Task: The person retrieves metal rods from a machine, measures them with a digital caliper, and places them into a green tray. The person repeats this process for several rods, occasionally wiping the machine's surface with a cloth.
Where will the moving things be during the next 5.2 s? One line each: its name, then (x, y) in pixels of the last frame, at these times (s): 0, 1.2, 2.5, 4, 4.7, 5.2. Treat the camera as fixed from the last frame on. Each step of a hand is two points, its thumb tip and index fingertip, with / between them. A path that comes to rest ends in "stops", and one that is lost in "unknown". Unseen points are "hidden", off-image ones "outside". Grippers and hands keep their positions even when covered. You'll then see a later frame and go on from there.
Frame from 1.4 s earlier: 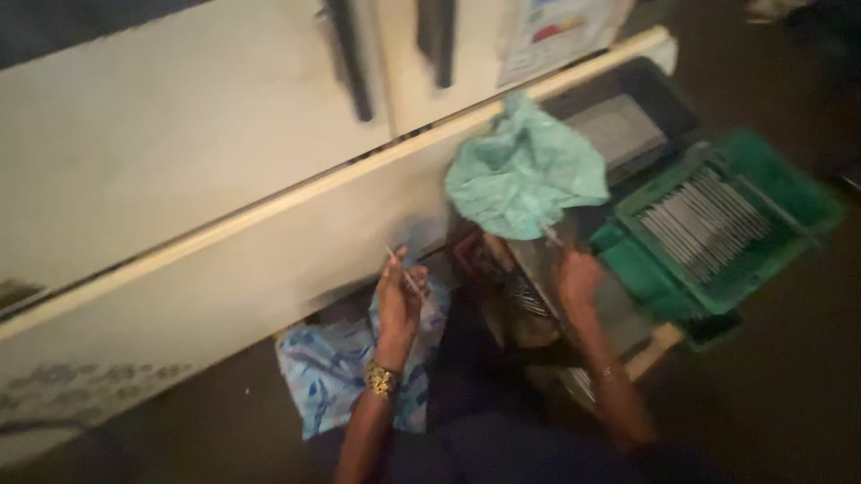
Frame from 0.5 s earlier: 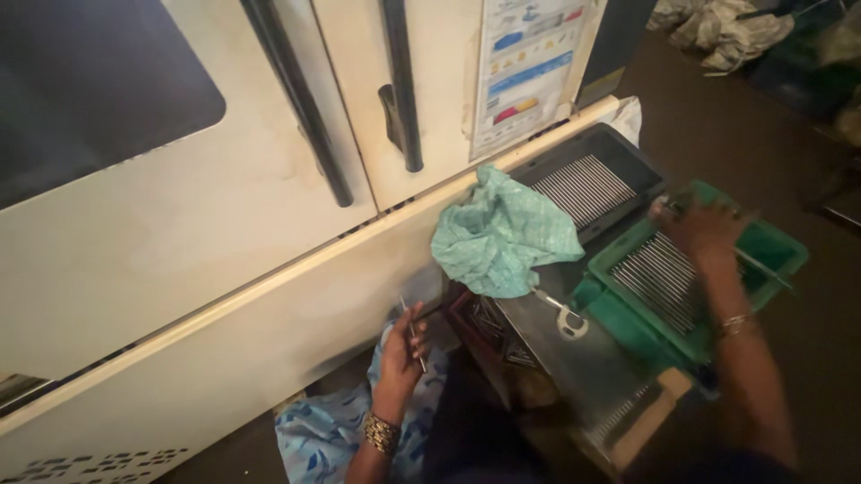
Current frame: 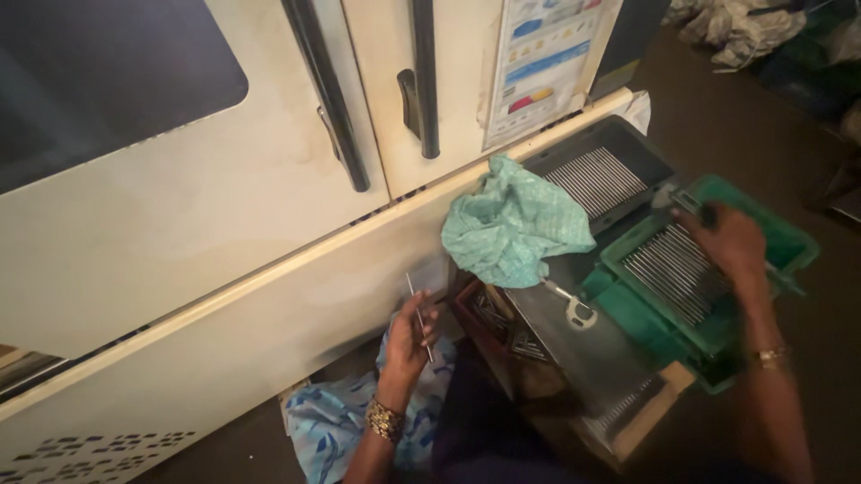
thin steel rod: (420, 317) (370, 92) outside outside outside outside
thin steel rod: hidden hidden hidden (216, 35) (182, 16) (175, 17)
green digital caliper: (720, 231) hidden (682, 221) stops
cream sliding machine door with window: (209, 161) (201, 175) outside outside outside outside
left hand: (418, 295)/(429, 296) (328, 31)/(366, 62) outside/(67, 66) outside outside outside
right hand: (672, 213)/(704, 210) (678, 200)/(721, 198) (566, 190)/(589, 167) outside (158, 20)/(151, 11) (204, 4)/outside

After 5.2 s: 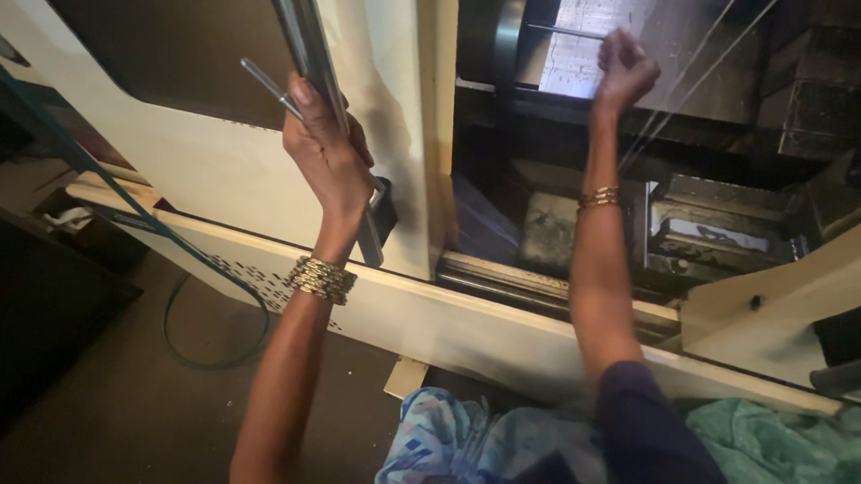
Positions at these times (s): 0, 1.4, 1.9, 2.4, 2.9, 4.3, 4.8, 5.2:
thin steel rod: (304, 118) (299, 115) (287, 101) (355, 134) (492, 165) (701, 261) (575, 347) outside
thin steel rod: (576, 32) (547, 32) (534, 32) hidden hidden hidden hidden hidden
cream sliding machine door with window: (235, 141) (221, 143) (214, 134) (325, 155) (409, 215) (552, 245) (472, 271) (472, 271)
left hand: (299, 88)/(340, 101) (291, 78)/(334, 105) (279, 90)/(323, 114) (311, 103)/(350, 121) (486, 142)/(511, 184) (730, 233)/(763, 230) (594, 332)/(619, 320) outside
right hand: (614, 34)/(622, 28) (544, 74)/(576, 31) (541, 189)/(546, 178) unknown

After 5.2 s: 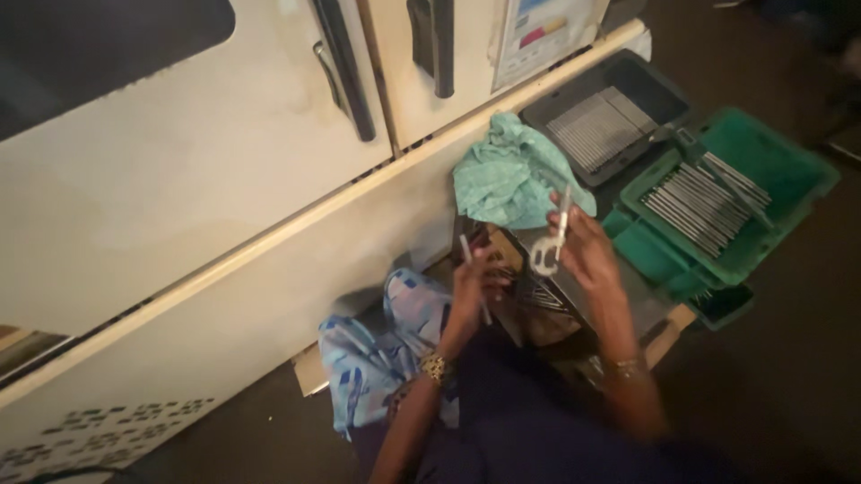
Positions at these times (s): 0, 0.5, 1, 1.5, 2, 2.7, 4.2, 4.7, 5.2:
thin steel rod: (475, 280) (451, 277) (416, 263) (397, 250) (415, 244) (405, 282) (457, 243) (396, 265) (356, 247)
green digital caliper: (713, 172) (713, 172) (713, 172) (713, 172) (713, 172) (713, 172) (655, 185) (477, 249) (428, 284)
silver micrometer: (552, 242) (470, 252) (464, 229) (437, 258) (444, 243) (494, 221) (575, 239) stops
left hand: (478, 252)/(497, 252) (450, 245)/(475, 257) (393, 246)/(410, 234) (368, 237)/(380, 228) (410, 242)/(430, 224) (368, 254)/(380, 242) (456, 220)/(463, 213) (424, 243)/(428, 242) (335, 241)/(368, 212)
right hand: (574, 211)/(554, 201) (505, 201)/(478, 180) (488, 185)/(459, 173) (461, 206)/(430, 196) (470, 187)/(436, 178) (487, 218)/(482, 206) (601, 200)/(616, 167) (474, 237)/(474, 201) (455, 276)/(443, 228)

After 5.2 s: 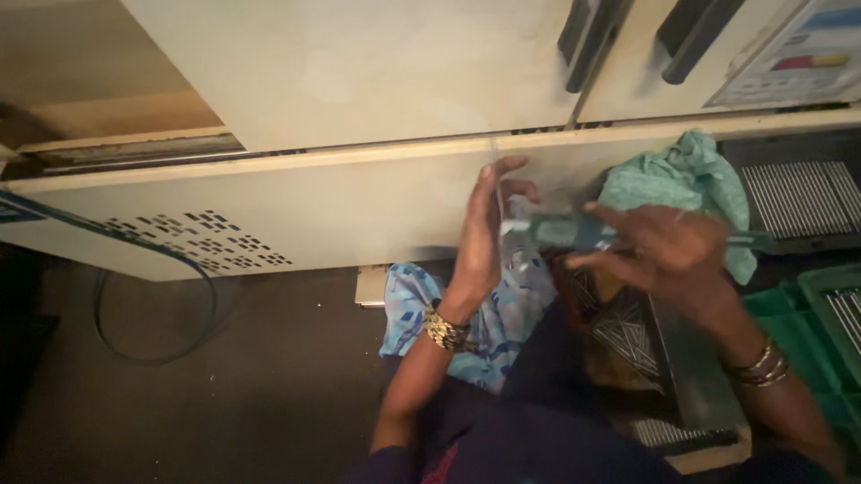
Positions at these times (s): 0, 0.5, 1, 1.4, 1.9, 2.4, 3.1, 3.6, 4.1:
thin steel rod: (499, 188) (472, 174) (480, 160) (486, 155) (489, 147) (490, 147) (483, 152) (541, 225) hidden
green digital caliper: (619, 235) (624, 246) (597, 246) (596, 249) (600, 246) (599, 247) (628, 262) outside outside
left hand: (486, 171)/(526, 160) (466, 148)/(483, 127) (474, 136)/(490, 117) (486, 130)/(501, 107) (488, 122)/(507, 96) (489, 123)/(507, 96) (484, 138)/(493, 112) (545, 202)/(554, 200) (637, 242)/(648, 241)
right hand: (577, 263)/(593, 209) (574, 260)/(587, 219) (549, 263)/(557, 218) (549, 268)/(559, 222) (550, 265)/(561, 218) (552, 265)/(558, 220) (578, 282)/(587, 238) outside (790, 294)/(794, 272)

